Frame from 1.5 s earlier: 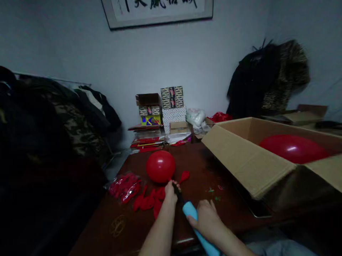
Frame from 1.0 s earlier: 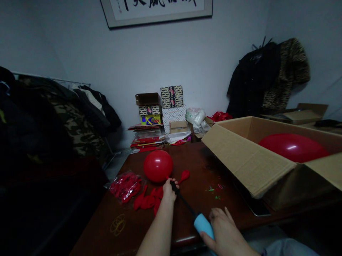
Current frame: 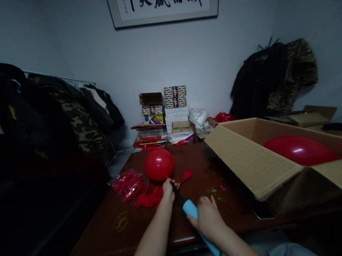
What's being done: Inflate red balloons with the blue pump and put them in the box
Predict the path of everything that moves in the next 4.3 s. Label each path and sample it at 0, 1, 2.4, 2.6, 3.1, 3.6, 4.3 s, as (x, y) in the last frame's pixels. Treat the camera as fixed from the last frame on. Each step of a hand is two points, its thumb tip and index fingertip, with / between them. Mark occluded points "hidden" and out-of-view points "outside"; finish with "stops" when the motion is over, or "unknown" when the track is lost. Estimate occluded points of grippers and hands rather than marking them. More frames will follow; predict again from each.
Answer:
blue hand pump: (196, 220) (195, 214) (198, 219) (194, 216) (196, 227) (205, 230) (189, 212)
right hand: (190, 214)/(197, 207) (186, 204)/(193, 198) (191, 214)/(197, 207) (185, 207)/(192, 200) (193, 230)/(200, 219) (205, 238)/(207, 222) (182, 205)/(189, 197)

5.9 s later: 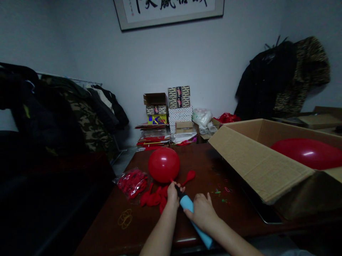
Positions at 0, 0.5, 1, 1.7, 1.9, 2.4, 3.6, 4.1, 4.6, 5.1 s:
blue hand pump: (193, 215) (211, 230) (201, 222) (197, 218) (203, 223) (208, 223) (207, 227) (206, 223) (196, 213) (202, 220)
right hand: (186, 207)/(193, 201) (213, 240)/(216, 226) (197, 216)/(201, 209) (189, 210)/(197, 204) (201, 225)/(208, 217) (207, 227)/(212, 218) (207, 236)/(212, 223) (204, 229)/(210, 219) (190, 208)/(195, 199) (199, 223)/(206, 214)

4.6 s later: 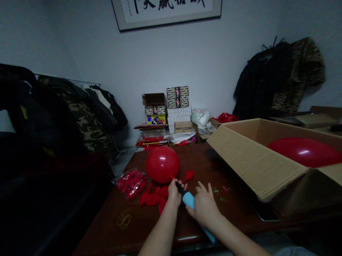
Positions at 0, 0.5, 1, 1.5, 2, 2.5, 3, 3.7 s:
blue hand pump: (195, 212) (201, 219) (205, 223) (197, 215) (195, 213) (208, 226) (201, 220) (196, 217)
right hand: (188, 207)/(194, 198) (198, 222)/(204, 214) (203, 226)/(209, 218) (189, 209)/(197, 202) (188, 208)/(196, 201) (207, 229)/(213, 222) (198, 220)/(204, 214) (191, 212)/(197, 205)

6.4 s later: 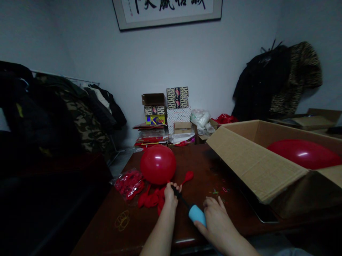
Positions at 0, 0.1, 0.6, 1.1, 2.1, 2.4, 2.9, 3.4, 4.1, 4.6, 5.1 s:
blue hand pump: (199, 220) (198, 219) (192, 216) (204, 224) (192, 213) (193, 220) (209, 229) (200, 219) (194, 220) (208, 234) (198, 222)
left hand: (172, 182)/(171, 185) (173, 182)/(172, 185) (174, 183)/(173, 186) (168, 175)/(168, 179) (174, 180)/(173, 183) (174, 182)/(174, 186) (172, 178)/(172, 181) (173, 177)/(172, 180) (174, 183)/(174, 186) stops
right hand: (197, 220)/(202, 211) (194, 216)/(200, 207) (185, 209)/(191, 203) (203, 231)/(210, 222) (184, 207)/(190, 198) (187, 216)/(194, 208) (210, 238)/(216, 227) (196, 219)/(202, 211) (190, 218)/(196, 210) (209, 245)/(214, 232) (193, 220)/(199, 212)

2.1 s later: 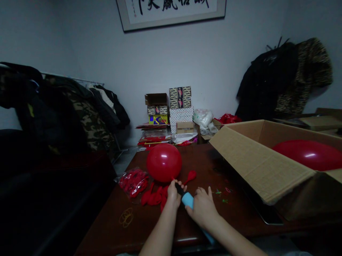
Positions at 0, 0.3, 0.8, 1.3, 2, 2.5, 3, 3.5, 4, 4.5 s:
blue hand pump: (194, 212) (196, 219) (212, 228) (203, 218) (197, 219) (211, 234) (201, 222) (195, 221) (213, 236) (206, 231)
left hand: (177, 179)/(176, 183) (177, 181)/(177, 185) (175, 177)/(175, 180) (176, 177)/(175, 179) (176, 182)/(177, 185) (175, 181)/(175, 185) (177, 181)/(177, 184) (178, 185)/(178, 189) (177, 183)/(177, 186) unknown
right hand: (187, 206)/(193, 198) (190, 215)/(197, 208) (213, 238)/(219, 226) (199, 218)/(205, 210) (193, 217)/(199, 210) (212, 244)/(217, 232) (196, 218)/(202, 211) (190, 214)/(196, 208) (213, 245)/(218, 235) (205, 235)/(210, 226)

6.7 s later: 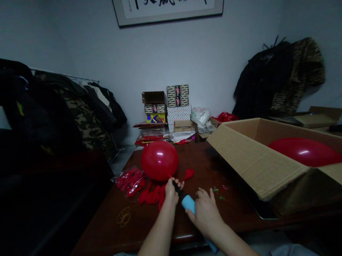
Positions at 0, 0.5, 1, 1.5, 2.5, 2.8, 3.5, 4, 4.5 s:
blue hand pump: (194, 214) (195, 217) (210, 227) (201, 219) (200, 225) (211, 233) (197, 215) (190, 211) (199, 221)
right hand: (188, 208)/(194, 202) (192, 213)/(198, 208) (210, 233)/(215, 224) (200, 220)/(204, 211) (199, 226)/(204, 219) (212, 242)/(216, 232) (192, 212)/(197, 204) (183, 202)/(190, 197) (198, 222)/(203, 213)

